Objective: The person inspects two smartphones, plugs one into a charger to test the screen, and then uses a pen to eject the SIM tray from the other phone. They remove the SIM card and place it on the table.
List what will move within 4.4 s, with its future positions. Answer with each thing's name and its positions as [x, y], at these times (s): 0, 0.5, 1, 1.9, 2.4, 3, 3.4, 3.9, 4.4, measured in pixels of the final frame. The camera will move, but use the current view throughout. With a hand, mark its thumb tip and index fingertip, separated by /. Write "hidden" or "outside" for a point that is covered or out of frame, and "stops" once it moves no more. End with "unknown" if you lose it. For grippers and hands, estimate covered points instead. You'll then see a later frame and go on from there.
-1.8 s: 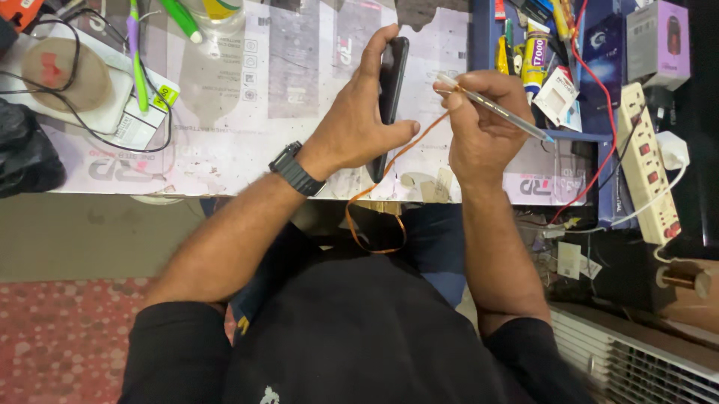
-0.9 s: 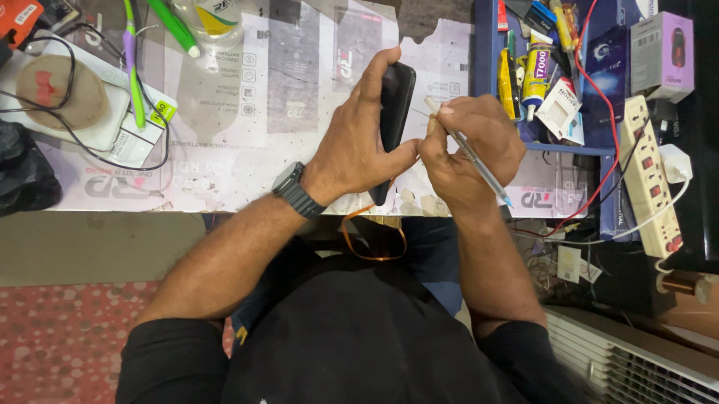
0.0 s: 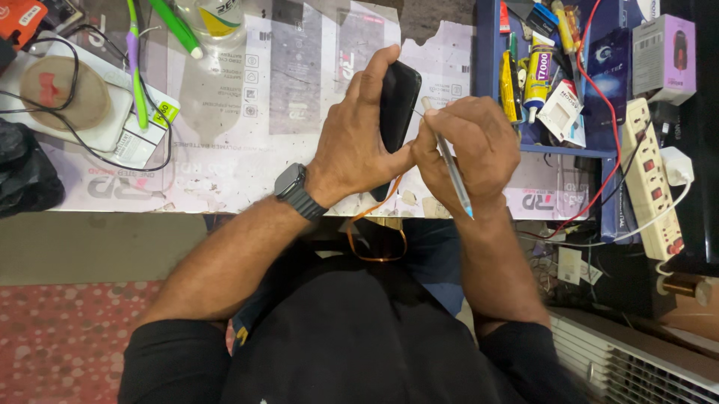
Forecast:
black smartphone: [395, 123] [391, 121] [392, 119] [398, 105] [401, 104] [400, 104] [398, 104] [400, 104] [375, 107]
clear pen with orange cord: [449, 160] [451, 150] [446, 151] [455, 179] [459, 181] [457, 177] [451, 172] [457, 176] [446, 159]
left hand: [427, 140]/[389, 42] [419, 139]/[381, 39] [421, 135]/[380, 39] [422, 140]/[370, 40] [425, 138]/[372, 38] [420, 138]/[378, 38] [413, 138]/[378, 40] [414, 136]/[380, 40] [403, 113]/[355, 23]
right hand: [423, 115]/[436, 117] [417, 107]/[435, 110] [413, 111]/[429, 112] [425, 134]/[443, 141] [430, 134]/[451, 144] [427, 129]/[446, 137] [422, 125]/[438, 133] [428, 130]/[447, 133] [442, 131]/[434, 119]

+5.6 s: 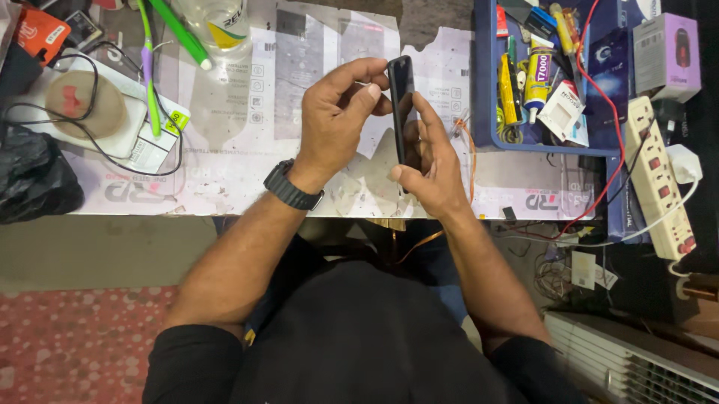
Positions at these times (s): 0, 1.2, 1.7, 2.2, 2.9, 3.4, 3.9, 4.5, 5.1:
black smartphone: [404, 121] [405, 117] [409, 114] [414, 113] [417, 155] [409, 171] [409, 165] [405, 165] [401, 162]
SIM tray: hidden hidden [372, 92] [378, 91] [371, 145] [367, 172] [360, 170] [357, 169] [355, 164]
small black memory card: hidden hidden hidden hidden [370, 145] [366, 172] [360, 170] [357, 170] [355, 164]
left hand: [374, 89]/[382, 61] [366, 92]/[354, 61] [359, 87]/[353, 67] [357, 87]/[366, 78] [358, 159]/[376, 127] [350, 187]/[368, 155] [344, 185]/[364, 154] [342, 184]/[362, 151] [346, 173]/[354, 152]
right hand: [395, 174]/[417, 94] [388, 164]/[430, 99] [391, 161]/[435, 95] [395, 163]/[440, 95] [412, 207]/[437, 133] [414, 221]/[427, 150] [413, 211]/[424, 147] [411, 208]/[421, 147] [405, 212]/[420, 143]

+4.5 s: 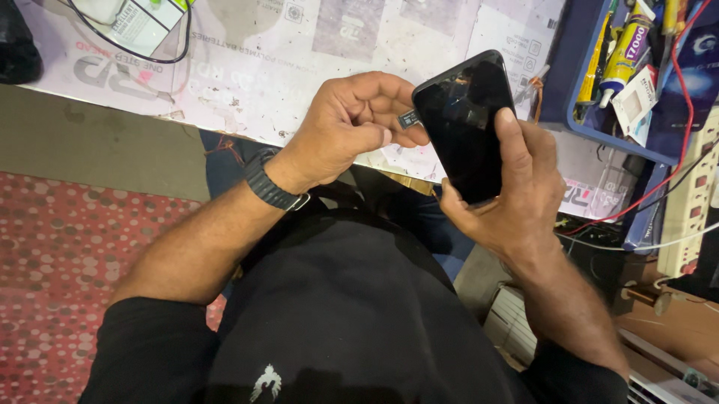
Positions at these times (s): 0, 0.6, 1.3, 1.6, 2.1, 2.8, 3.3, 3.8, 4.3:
black smartphone: [467, 127] [465, 122] [454, 124] [454, 123] [458, 126] [462, 123] [464, 125] [461, 125] [446, 129]
left hand: [384, 132]/[422, 98] [397, 120]/[412, 96] [397, 108]/[394, 118] [394, 105]/[391, 117] [392, 107]/[392, 116] [388, 108]/[384, 120] [391, 108]/[388, 120] [393, 109]/[393, 120] [394, 107]/[396, 119]
right hand: [451, 177]/[506, 111] [445, 180]/[504, 106] [437, 180]/[494, 106] [438, 180]/[492, 106] [436, 181]/[494, 107] [442, 179]/[496, 105] [443, 181]/[496, 106] [443, 185]/[491, 108] [455, 191]/[460, 115]

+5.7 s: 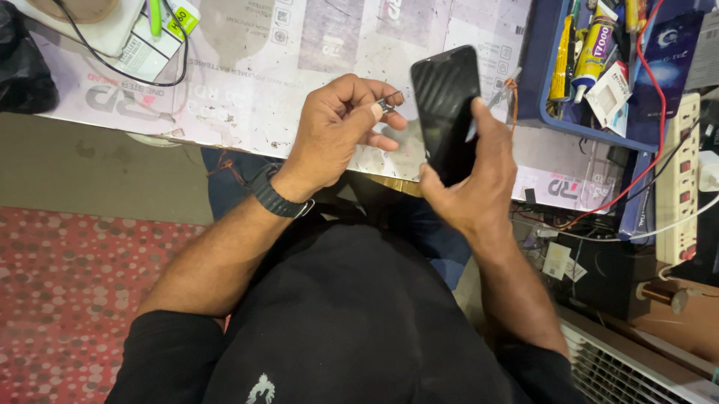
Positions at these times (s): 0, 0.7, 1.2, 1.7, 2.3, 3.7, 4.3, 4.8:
black smartphone: [448, 113] [437, 81] stops
SIM tray: [388, 103] [376, 90] [374, 95] [375, 92] [356, 82] [354, 75] stops
small black memory card: [383, 105] [372, 93] [377, 97] [377, 93] [400, 108] [404, 123] stops
left hand: [376, 104]/[375, 116] [367, 95]/[367, 98] [375, 97]/[364, 97] [369, 87]/[348, 77] [353, 75]/[353, 59] [403, 129]/[403, 112] stops
right hand: [428, 165]/[481, 100] [414, 121]/[449, 79] [380, 104]/[387, 88] [380, 101]/[391, 97] [399, 118]/[408, 113] [403, 137]/[410, 118] stops

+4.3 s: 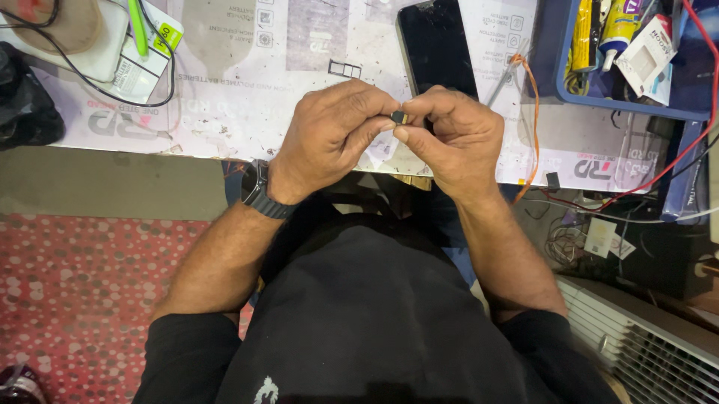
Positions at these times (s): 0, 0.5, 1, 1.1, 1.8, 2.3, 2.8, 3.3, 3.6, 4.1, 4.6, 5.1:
small black memory card: [398, 117] [399, 118] [400, 118] [403, 119] [403, 119] [403, 117] [413, 122] [397, 134] [396, 133] [394, 130] [397, 126] [397, 125]
left hand: [398, 122]/[395, 107] [396, 125]/[393, 107] [399, 125]/[398, 111] [400, 126]/[400, 111] [402, 125]/[401, 111] [400, 119]/[397, 117] [404, 136]/[400, 119] [390, 140]/[391, 122] [387, 139]/[390, 126] [387, 134]/[389, 124] [387, 128]/[391, 117] [388, 129]/[391, 116]
right hand: [398, 129]/[405, 111] [400, 131]/[410, 111] [404, 130]/[410, 114] [404, 131]/[413, 115] [406, 127]/[413, 114] [404, 127]/[411, 116] [430, 121]/[425, 120] [412, 137]/[408, 123] [405, 145]/[406, 124] [402, 141]/[400, 122] [404, 137]/[403, 115] [403, 136]/[401, 114]

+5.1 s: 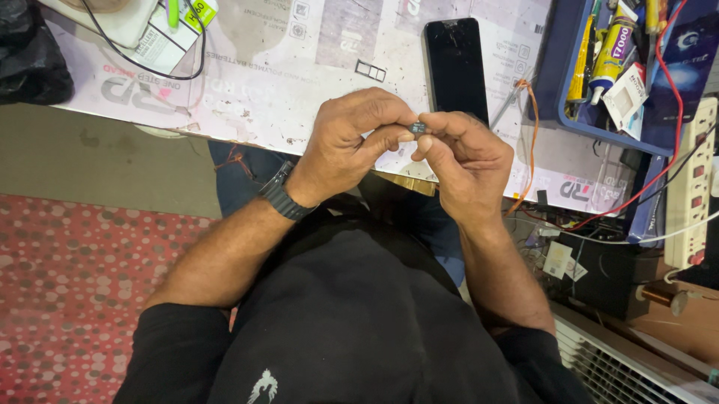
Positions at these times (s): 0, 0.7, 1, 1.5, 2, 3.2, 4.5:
small black memory card: [419, 128] [414, 125] [414, 125] [413, 124] [428, 148] hidden [559, 159]
left hand: [411, 130]/[416, 118] [407, 128]/[415, 117] [406, 127]/[412, 117] [407, 128]/[410, 115] [403, 149]/[404, 124] [401, 148]/[400, 134] [399, 154]/[399, 140]
right hand: [422, 139]/[423, 118] [420, 138]/[420, 116] [419, 136]/[419, 114] [418, 134]/[419, 117] [440, 154]/[440, 146] [563, 166]/[572, 162] [557, 166]/[570, 156]

